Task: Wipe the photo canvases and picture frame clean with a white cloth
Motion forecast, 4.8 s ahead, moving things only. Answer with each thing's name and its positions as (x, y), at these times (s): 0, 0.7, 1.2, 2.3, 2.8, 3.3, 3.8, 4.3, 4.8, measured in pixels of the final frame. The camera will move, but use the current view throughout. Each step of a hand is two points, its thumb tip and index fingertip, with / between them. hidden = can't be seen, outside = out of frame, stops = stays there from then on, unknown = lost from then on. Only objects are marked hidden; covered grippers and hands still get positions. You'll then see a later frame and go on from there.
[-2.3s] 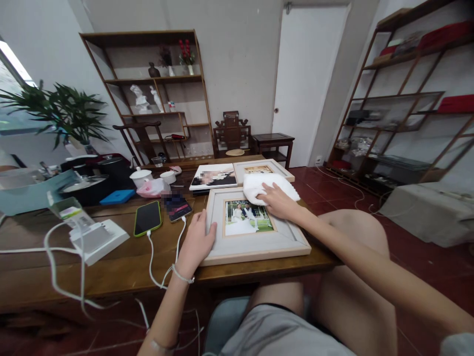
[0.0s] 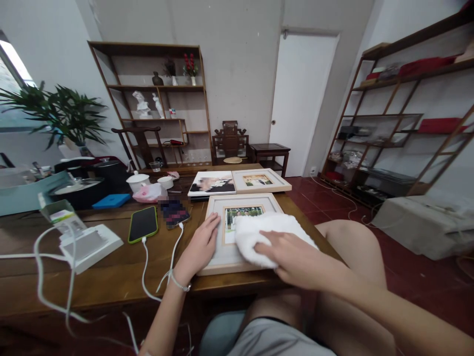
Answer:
white cloth: (270, 237) (275, 232) (262, 202) (252, 196) (256, 239) (252, 202) (262, 234) (290, 181) (234, 199)
right hand: (279, 260)/(259, 253) (281, 255)/(261, 252) (268, 218)/(250, 210) (257, 210)/(235, 205) (260, 260)/(239, 263) (254, 218)/(233, 211) (263, 257)/(243, 262) (297, 182)/(290, 181) (239, 209)/(227, 214)

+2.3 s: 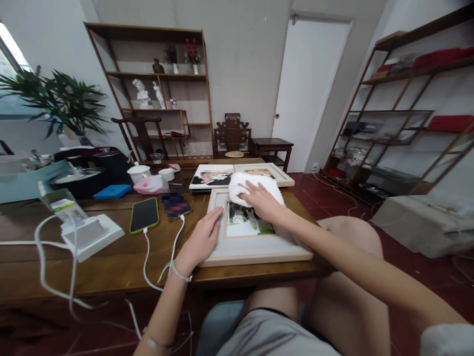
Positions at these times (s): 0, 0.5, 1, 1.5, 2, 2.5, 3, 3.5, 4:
white cloth: (254, 190) (258, 233) (254, 196) (265, 228) (294, 176) (236, 193) (298, 183) (279, 201) (285, 208)
right hand: (259, 205)/(237, 199) (262, 254)/(241, 257) (256, 213)/(234, 205) (265, 251)/(244, 256) (302, 177)/(294, 176) (241, 203)/(228, 207) (294, 186)/(282, 187) (283, 218)/(267, 215) (293, 225)/(275, 217)

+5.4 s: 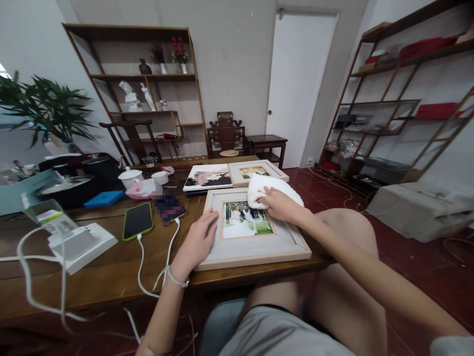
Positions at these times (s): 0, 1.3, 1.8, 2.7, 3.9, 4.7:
white cloth: (271, 193) (271, 217) (260, 203) (252, 225) (277, 211) (249, 190)
right hand: (272, 207)/(258, 204) (277, 235)/(260, 239) (267, 220)/(244, 214) (263, 247)/(234, 244) (303, 220)/(284, 228) (255, 200)/(243, 204)

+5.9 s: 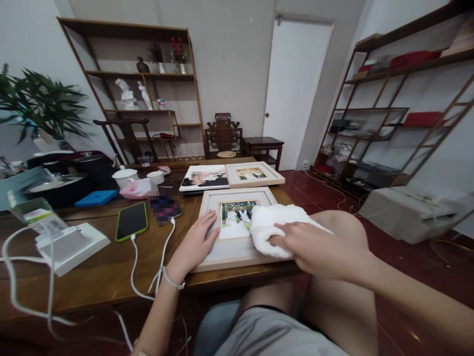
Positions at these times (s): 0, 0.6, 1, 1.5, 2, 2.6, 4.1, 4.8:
white cloth: (283, 229) (264, 194) (273, 237) (256, 191) (269, 245) (255, 199) (252, 220) (256, 247)
right hand: (295, 248)/(275, 250) (265, 210)/(251, 207) (283, 261)/(262, 257) (258, 205)/(242, 200) (289, 267)/(262, 271) (264, 213)/(243, 213) (263, 237)/(236, 232) (264, 268)/(237, 273)

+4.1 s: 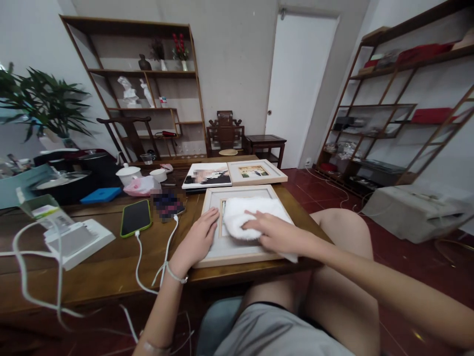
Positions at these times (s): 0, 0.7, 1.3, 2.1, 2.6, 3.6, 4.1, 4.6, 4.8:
white cloth: (254, 218) (258, 244) (244, 195) (242, 197) (267, 222) (242, 190) (280, 172) (278, 205) (287, 229)
left hand: (218, 223)/(223, 213) (214, 223)/(222, 214) (215, 221)/(221, 213) (218, 216)/(215, 197) (223, 222)/(223, 207) (224, 223)/(226, 213) stops
right hand: (265, 235)/(239, 230) (266, 265)/(240, 270) (242, 212)/(225, 210) (239, 214)/(222, 209) (278, 244)/(256, 251) (248, 200)/(237, 205) (283, 182)/(271, 181) (284, 218)/(270, 223) (299, 244)/(280, 249)

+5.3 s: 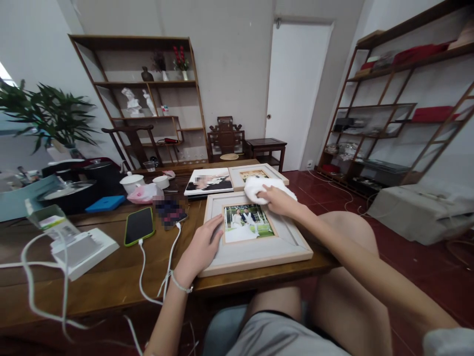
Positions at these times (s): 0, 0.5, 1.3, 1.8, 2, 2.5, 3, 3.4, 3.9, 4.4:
white cloth: (267, 191) (267, 235) (272, 229) (265, 189) (264, 189) (269, 240) (262, 190) (270, 243) (257, 199) (267, 231)
right hand: (274, 202)/(258, 199) (281, 255)/(254, 256) (284, 249)/(261, 252) (270, 203)/(254, 197) (266, 200)/(252, 197) (289, 261)/(262, 262) (263, 202)/(248, 198) (287, 264)/(257, 268) (263, 213)/(242, 207) (281, 249)/(255, 254)

